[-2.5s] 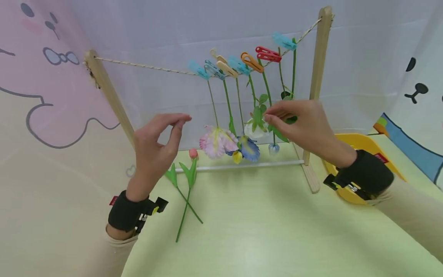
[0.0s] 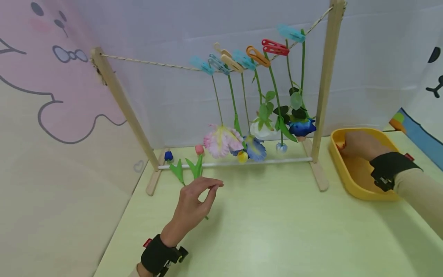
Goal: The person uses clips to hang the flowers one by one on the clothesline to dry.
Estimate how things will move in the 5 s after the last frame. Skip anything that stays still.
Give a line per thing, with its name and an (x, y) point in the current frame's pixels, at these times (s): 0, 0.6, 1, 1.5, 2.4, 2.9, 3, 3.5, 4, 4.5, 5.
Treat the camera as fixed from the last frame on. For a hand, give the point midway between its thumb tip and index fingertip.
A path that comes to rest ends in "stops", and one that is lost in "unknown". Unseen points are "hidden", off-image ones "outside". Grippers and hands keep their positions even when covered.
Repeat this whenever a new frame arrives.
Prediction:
red clothespin: hidden (349, 151) (334, 150) (262, 194) (202, 186) (168, 182) (165, 182) (161, 189) (164, 182) (162, 161) (164, 126)
pink tulip: (197, 175) (197, 175) (197, 175) (197, 175) (197, 175) (197, 175) (189, 184) (195, 186) (195, 187) (188, 165) (186, 140)
left hand: (219, 187) (223, 194) (230, 196) (240, 203) (195, 189) (162, 186) (159, 187) (154, 194) (157, 185) (155, 162) (158, 125)

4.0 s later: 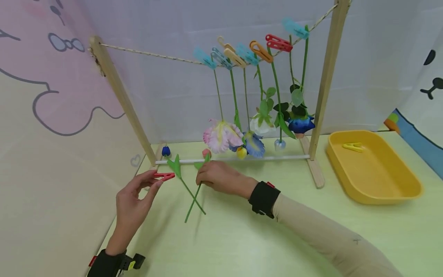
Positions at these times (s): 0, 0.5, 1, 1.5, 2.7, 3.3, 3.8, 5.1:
red clothespin: (165, 176) (164, 155) (167, 119) (176, 73) (191, 60) (192, 62) (191, 55) (191, 55)
pink tulip: (201, 182) (197, 160) (193, 136) (201, 111) (208, 111) (206, 107) stops
left hand: (157, 179) (156, 157) (160, 119) (165, 69) (185, 52) (185, 53) (175, 45) (205, 163)
right hand: (199, 183) (193, 162) (190, 131) (199, 111) (206, 106) (212, 106) (252, 120) (347, 153)

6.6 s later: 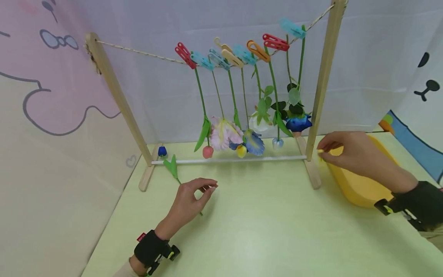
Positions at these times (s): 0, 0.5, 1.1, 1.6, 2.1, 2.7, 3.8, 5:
yellow clothespin: (321, 157) (262, 176) (240, 186) (213, 176) (171, 171) (154, 177) (153, 173) (149, 87)
blue tulip: (178, 178) (178, 178) (178, 178) (178, 178) (178, 178) (178, 180) (179, 174) (182, 119)
left hand: (215, 187) (240, 194) (236, 190) (206, 177) (164, 173) (147, 180) (146, 177) (141, 86)
right hand: (319, 154) (264, 171) (247, 179) (234, 181) (215, 184) (187, 192) (175, 178) (178, 104)

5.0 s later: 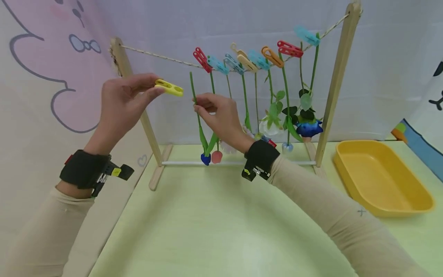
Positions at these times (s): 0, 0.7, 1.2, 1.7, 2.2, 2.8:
yellow clothespin: (170, 88) (176, 58) (184, 59) (186, 63) (186, 63) (189, 60)
blue tulip: (198, 119) (200, 110) (203, 111) stops
left hand: (162, 87) (167, 49) (175, 48) (178, 53) (180, 55) (166, 88)
right hand: (193, 105) (193, 92) (195, 91) (195, 92) (201, 92) (237, 122)

